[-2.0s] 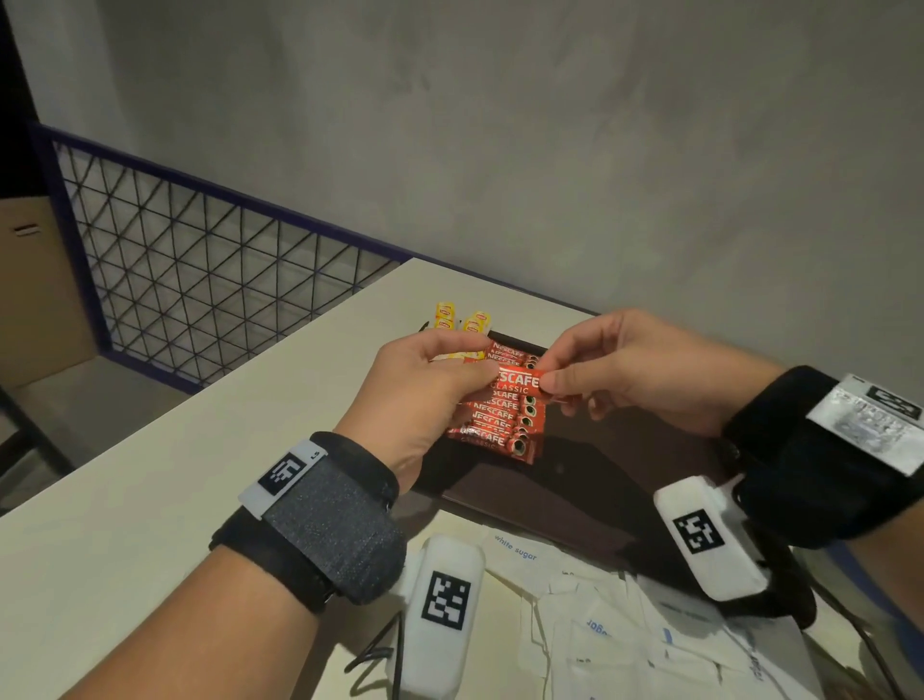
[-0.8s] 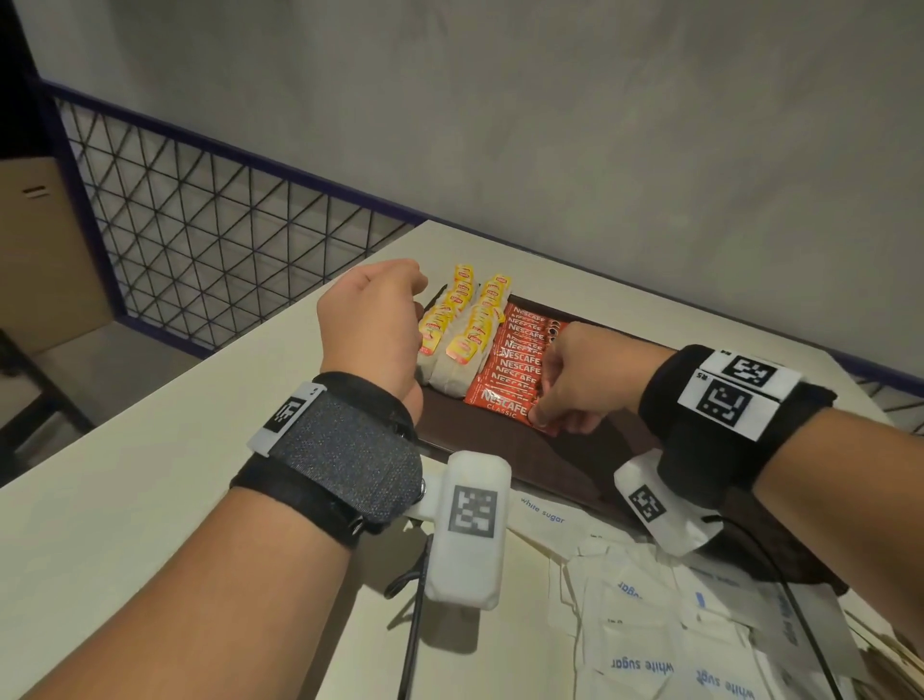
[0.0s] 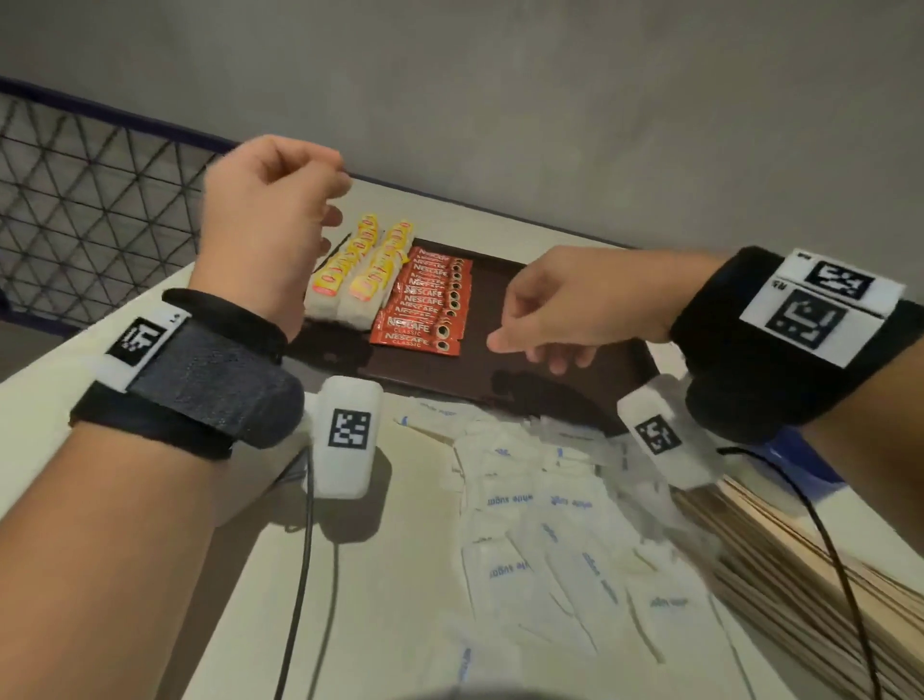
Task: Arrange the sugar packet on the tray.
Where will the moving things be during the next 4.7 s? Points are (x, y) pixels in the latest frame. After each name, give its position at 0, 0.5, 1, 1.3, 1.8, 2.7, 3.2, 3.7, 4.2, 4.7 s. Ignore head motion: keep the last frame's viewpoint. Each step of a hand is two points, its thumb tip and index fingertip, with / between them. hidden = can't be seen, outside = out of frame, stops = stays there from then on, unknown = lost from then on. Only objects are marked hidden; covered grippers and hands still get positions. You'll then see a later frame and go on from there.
white sugar packet: (465, 664) (465, 664) outside (463, 589) (492, 574) (512, 589) (506, 590) (512, 597) hidden hidden
white sugar packet: hidden hidden outside outside (555, 654) (547, 652) (534, 652) (535, 660) hidden hidden
left hand: (336, 178)/(341, 163) outside/(483, 684) outside (473, 668)/outside (526, 669)/(563, 639) (525, 670)/(554, 628) (501, 661)/(547, 634) (500, 665)/(549, 640) unknown
right hand: (487, 339)/(516, 344) outside/(570, 577) outside outside (530, 643)/(553, 582) (560, 648)/(561, 621) (568, 625)/(552, 629) (555, 644)/(548, 663) unknown

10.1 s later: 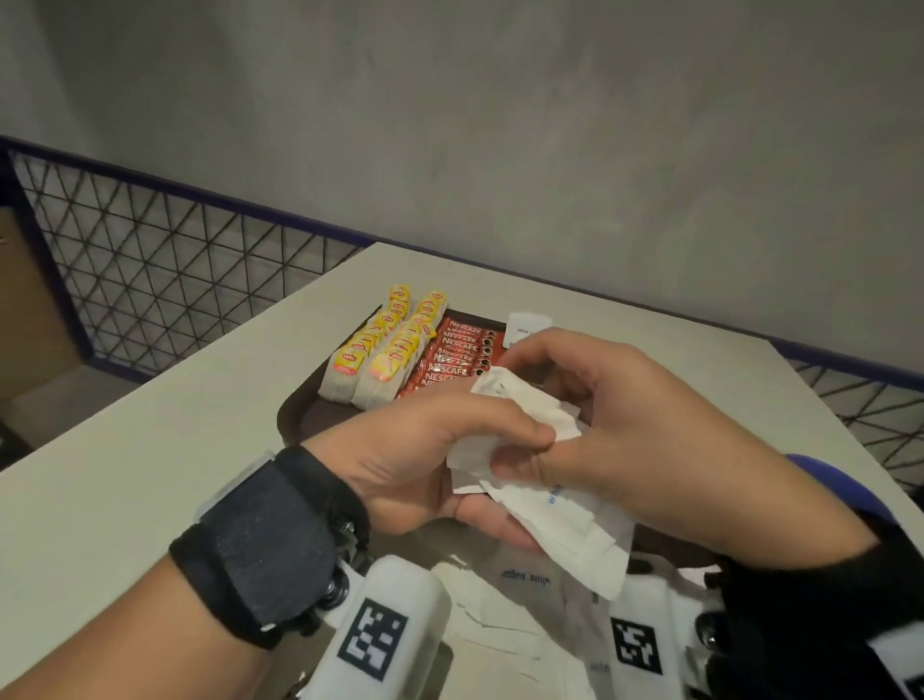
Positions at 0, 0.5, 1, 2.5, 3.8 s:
bunch of white sugar packets: (537, 476) (527, 408) (506, 377) (444, 372) (435, 366)
white sugar packet: hidden hidden hidden (575, 320) (497, 326)
left hand: (560, 449)/(589, 425) (542, 417)/(551, 367) (522, 389)/(528, 338) (464, 389)/(450, 332) (452, 387)/(441, 334)
right hand: (484, 476)/(484, 383) (555, 337)/(572, 273) (547, 373)/(546, 378) (589, 317)/(576, 300) (461, 315)/(484, 338)

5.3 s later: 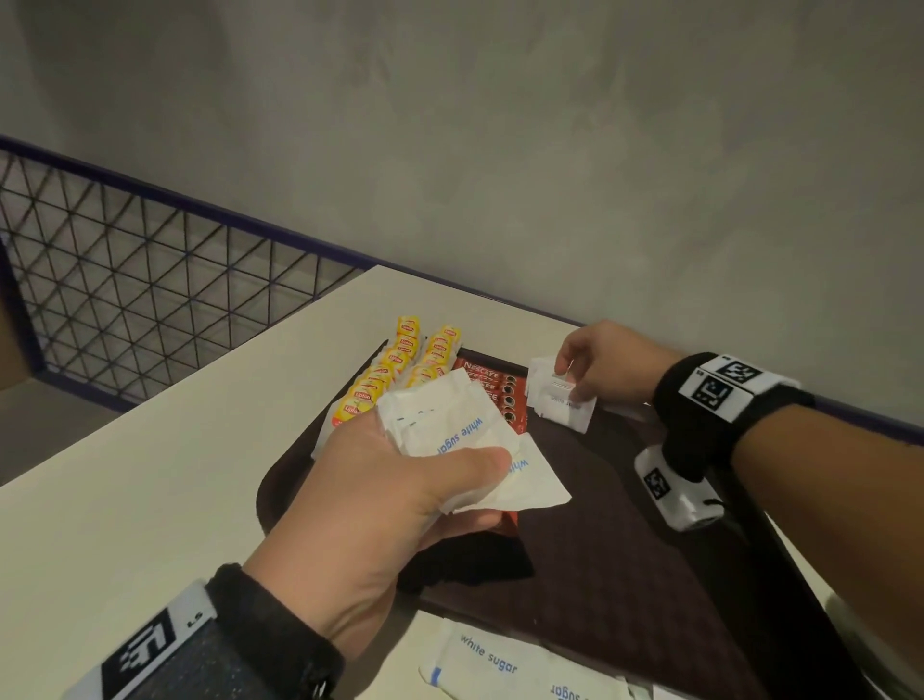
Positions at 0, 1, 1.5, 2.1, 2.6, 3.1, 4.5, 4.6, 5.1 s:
bunch of white sugar packets: (469, 440) (467, 442) (466, 439) (475, 432) (465, 429) (478, 465) (477, 449) stops
white sugar packet: (564, 403) (542, 387) (552, 389) (564, 389) (564, 389) hidden hidden hidden hidden
white sugar packet: hidden hidden hidden (544, 474) (562, 455) (615, 414) (552, 387) stops
left hand: (508, 466)/(482, 398) (508, 470)/(477, 400) (503, 464)/(480, 403) (524, 453)/(498, 387) (520, 443)/(500, 382) (499, 455)/(512, 414) (518, 449)/(493, 393) (517, 447)/(492, 394) (513, 450)/(487, 397)
right hand: (574, 402)/(561, 377) (559, 405)/(553, 406) (568, 406)/(577, 401) (555, 482)/(541, 440) (623, 516)/(552, 468) (639, 418)/(626, 393) (562, 397)/(581, 396) (556, 401)/(579, 398) (539, 399)/(569, 370)

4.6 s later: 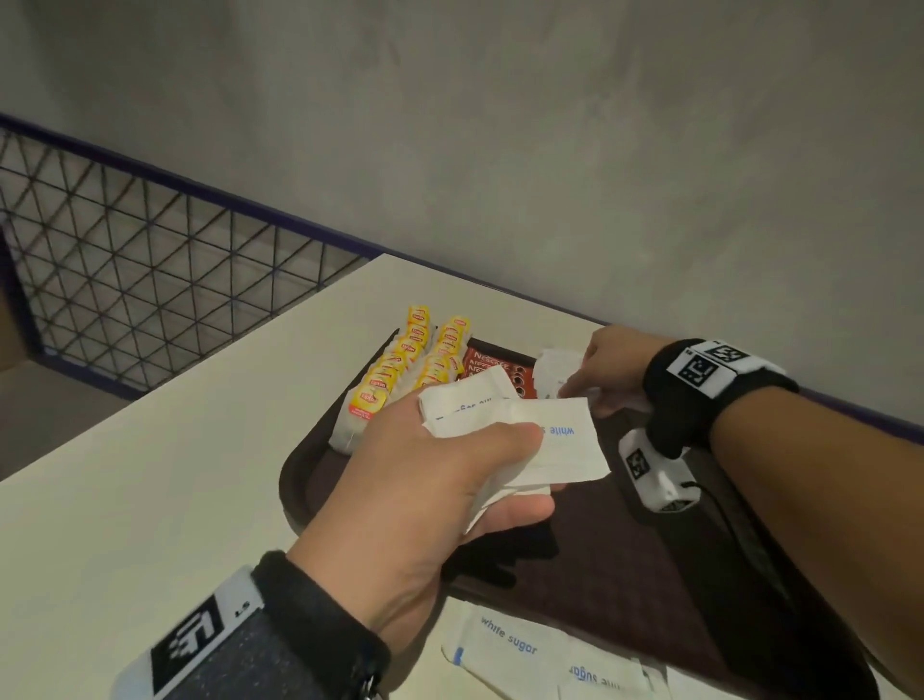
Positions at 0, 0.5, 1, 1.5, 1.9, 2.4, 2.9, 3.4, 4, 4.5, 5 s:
bunch of white sugar packets: (497, 436) (497, 435) (500, 432) (490, 447) (516, 463) (499, 454) (469, 424) (479, 430) (506, 445) (531, 437) (492, 444)
white sugar packet: (557, 440) (554, 443) (569, 453) (584, 456) (647, 455) (635, 490) (580, 401) (558, 390) (577, 408) stops
white sugar packet: hidden hidden hidden hidden hidden hidden hidden hidden hidden (598, 466) (616, 421)
left hand: (542, 437)/(513, 384) (537, 439)/(508, 388) (548, 435)/(525, 388) (537, 432)/(519, 393) (581, 425)/(570, 397) (561, 470)/(533, 410) (522, 434)/(501, 390) (533, 436)/(505, 390) (516, 439)/(526, 392) (578, 463)/(554, 382) (526, 403)/(534, 392)
right hand: (566, 393)/(588, 390) (548, 390)/(578, 363) (642, 524)/(605, 419) (593, 470)/(598, 464) (637, 429)/(643, 446) (639, 484)/(635, 494) (606, 409)/(599, 401) (569, 416)/(583, 388) (579, 356)/(604, 325) (611, 506)/(590, 414) (650, 415)/(637, 423)

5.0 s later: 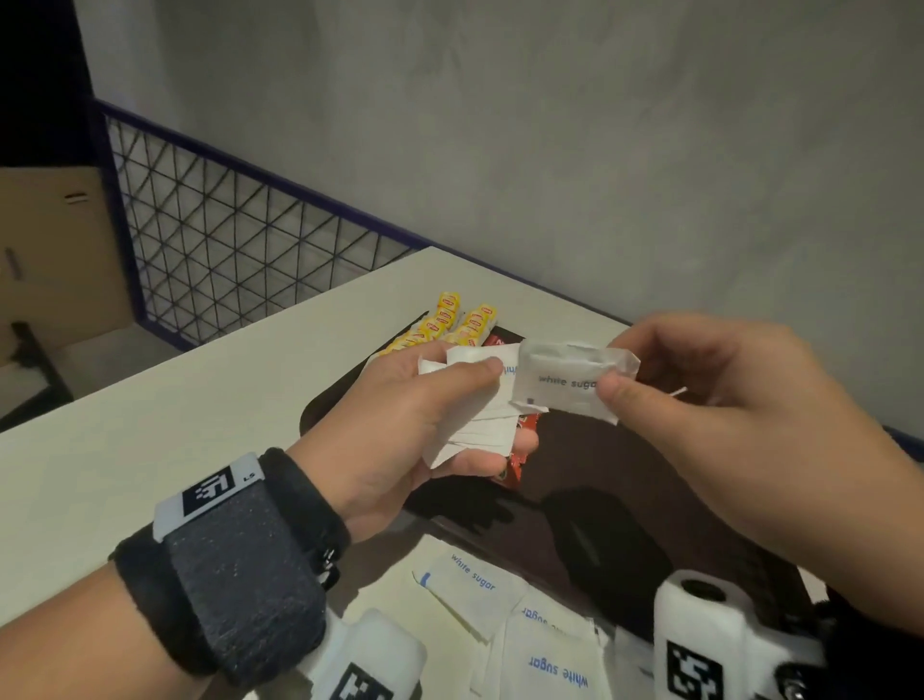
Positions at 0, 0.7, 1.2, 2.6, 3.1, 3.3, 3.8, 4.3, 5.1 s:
bunch of white sugar packets: (474, 398) (480, 406) (481, 405) (488, 409) (477, 409) (480, 418) (482, 423) (481, 424) (463, 391)
white sugar packet: (573, 381) (618, 341) (587, 397) hidden hidden hidden hidden hidden hidden
white sugar packet: hidden (494, 391) (494, 391) (524, 384) (552, 393) (556, 395) (578, 375) (580, 397) (592, 405)
left hand: (504, 363)/(519, 360) (511, 410)/(508, 375) (509, 405)/(506, 370) (506, 403)/(511, 376) (527, 397)/(512, 352) (519, 392)/(514, 369) (537, 388)/(525, 381) (538, 417)/(519, 389) (459, 379)/(461, 335)
right hand: (602, 377)/(593, 385) (641, 354)/(642, 352) (612, 403)/(609, 399) (593, 347)/(592, 324) (571, 443)/(536, 380) (558, 392)/(560, 404) (582, 376)/(583, 360) (572, 408)/(569, 400) (612, 410)/(614, 409)

